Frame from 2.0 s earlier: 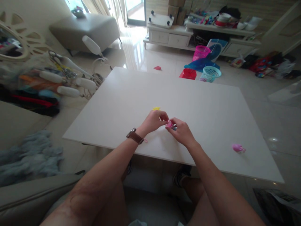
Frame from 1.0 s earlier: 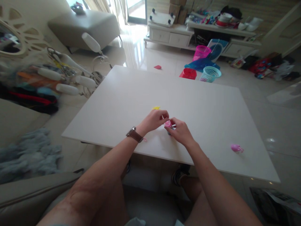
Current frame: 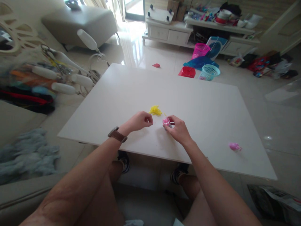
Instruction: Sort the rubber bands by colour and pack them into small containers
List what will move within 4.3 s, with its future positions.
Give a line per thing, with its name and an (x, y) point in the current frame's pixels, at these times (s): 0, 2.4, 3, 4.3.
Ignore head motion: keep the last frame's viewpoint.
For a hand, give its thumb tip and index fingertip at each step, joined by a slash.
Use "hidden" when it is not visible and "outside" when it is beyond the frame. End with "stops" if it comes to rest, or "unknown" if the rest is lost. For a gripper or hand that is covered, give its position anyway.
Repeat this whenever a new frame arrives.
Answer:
small clear container with pink bands inside: (166, 122) (145, 110) (137, 112) (158, 118)
left hand: (150, 125)/(151, 126) (148, 111)/(146, 108) (139, 114)/(138, 108) (158, 120)/(164, 111)

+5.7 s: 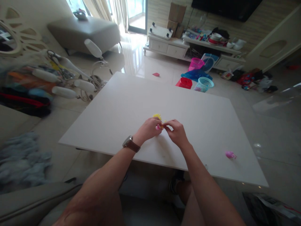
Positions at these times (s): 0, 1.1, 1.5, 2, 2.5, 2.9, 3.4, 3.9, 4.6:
small clear container with pink bands inside: (159, 127) (161, 128) (161, 127) (163, 129) (165, 131) (170, 134) (170, 145) (172, 146) (169, 144)
left hand: (161, 128)/(163, 131) (164, 129)/(164, 130) (163, 129)/(163, 128) (163, 129)/(165, 130) (164, 132)/(163, 133) (167, 133)/(167, 133) (169, 146)/(166, 145) (173, 146)/(170, 145) (172, 145)/(168, 144)
right hand: (165, 126)/(161, 126) (167, 126)/(163, 123) (166, 126)/(162, 123) (167, 129)/(163, 126) (166, 134)/(161, 128) (166, 137)/(164, 129) (164, 149)/(165, 143) (169, 147)/(168, 143) (168, 145)/(167, 142)

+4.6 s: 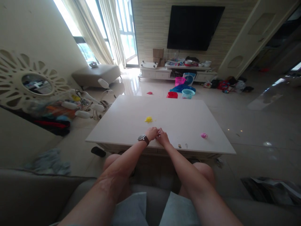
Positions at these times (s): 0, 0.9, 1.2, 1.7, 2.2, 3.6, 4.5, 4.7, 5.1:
small clear container with pink bands inside: (159, 134) (159, 130) (160, 130) (160, 128) (160, 126) (158, 120) (157, 118) stops
bunch of yellow rubber bands: (149, 119) (149, 119) (149, 119) (149, 119) (149, 119) (150, 114) (156, 112) stops
left hand: (160, 132)/(158, 134) (159, 128)/(158, 129) (159, 127)/(159, 129) (159, 125)/(159, 127) (160, 123)/(159, 125) (150, 115)/(149, 112) (154, 111)/(156, 111) stops
right hand: (158, 135)/(157, 133) (159, 132)/(157, 128) (159, 132)/(157, 127) (159, 130)/(158, 126) (159, 128)/(158, 124) (155, 120)/(157, 118) stops

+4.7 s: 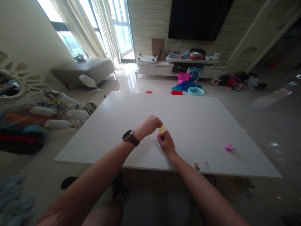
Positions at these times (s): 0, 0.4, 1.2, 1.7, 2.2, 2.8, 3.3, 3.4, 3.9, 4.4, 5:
left hand: (159, 126)/(162, 128) (159, 126)/(162, 127) (159, 127)/(160, 131) (159, 131)/(158, 135) (159, 129)/(161, 129) (159, 128)/(161, 125) (151, 131)/(151, 126) (151, 131)/(151, 129) (151, 125)/(151, 125) (157, 126)/(159, 127) (157, 124)/(162, 127)

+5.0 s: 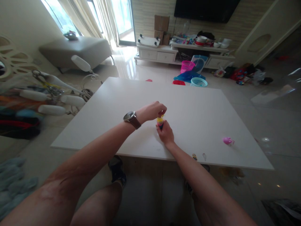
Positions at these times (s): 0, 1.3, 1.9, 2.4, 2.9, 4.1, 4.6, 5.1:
small clear container with pink bands inside: (160, 122) (160, 122) (160, 122) (162, 121) (161, 120) (148, 129) (152, 129) (152, 130)
bunch of yellow rubber bands: (160, 118) (160, 118) (160, 116) (162, 117) (161, 118) (148, 125) (153, 126) (153, 128)
left hand: (157, 114)/(162, 118) (162, 115)/(165, 112) (151, 107)/(154, 106) (149, 155)/(154, 136) (161, 125)/(160, 117) (152, 133)/(150, 129) (155, 135)/(152, 129) (154, 135)/(153, 130)
right hand: (157, 125)/(160, 124) (157, 125)/(160, 124) (157, 125)/(160, 124) (159, 123)/(161, 123) (159, 127)/(162, 121) (179, 116)/(179, 113) (171, 113)/(170, 114) (153, 126)/(154, 127)

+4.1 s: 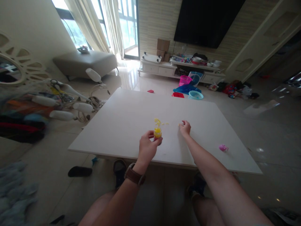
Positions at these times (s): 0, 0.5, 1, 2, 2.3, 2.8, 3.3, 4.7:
small clear container with pink bands inside: (158, 135) (160, 135) (161, 136) (158, 137) (159, 134) (158, 138) (153, 134) (162, 129)
bunch of yellow rubber bands: (158, 132) (162, 133) (162, 134) (159, 135) (160, 132) (159, 136) (154, 132) (163, 127)
left hand: (161, 138)/(159, 134) (163, 140)/(161, 135) (162, 140)/(161, 135) (161, 137)/(161, 133) (162, 138)/(161, 131) (159, 142)/(158, 137) (154, 139)/(153, 134) (163, 134)/(161, 130)
right hand: (180, 124)/(180, 122) (174, 122)/(173, 123) (164, 132)/(165, 133) (161, 138)/(159, 141) (162, 130)/(162, 134) (164, 127)/(163, 122) (159, 124)/(157, 124) (166, 126)/(165, 127)

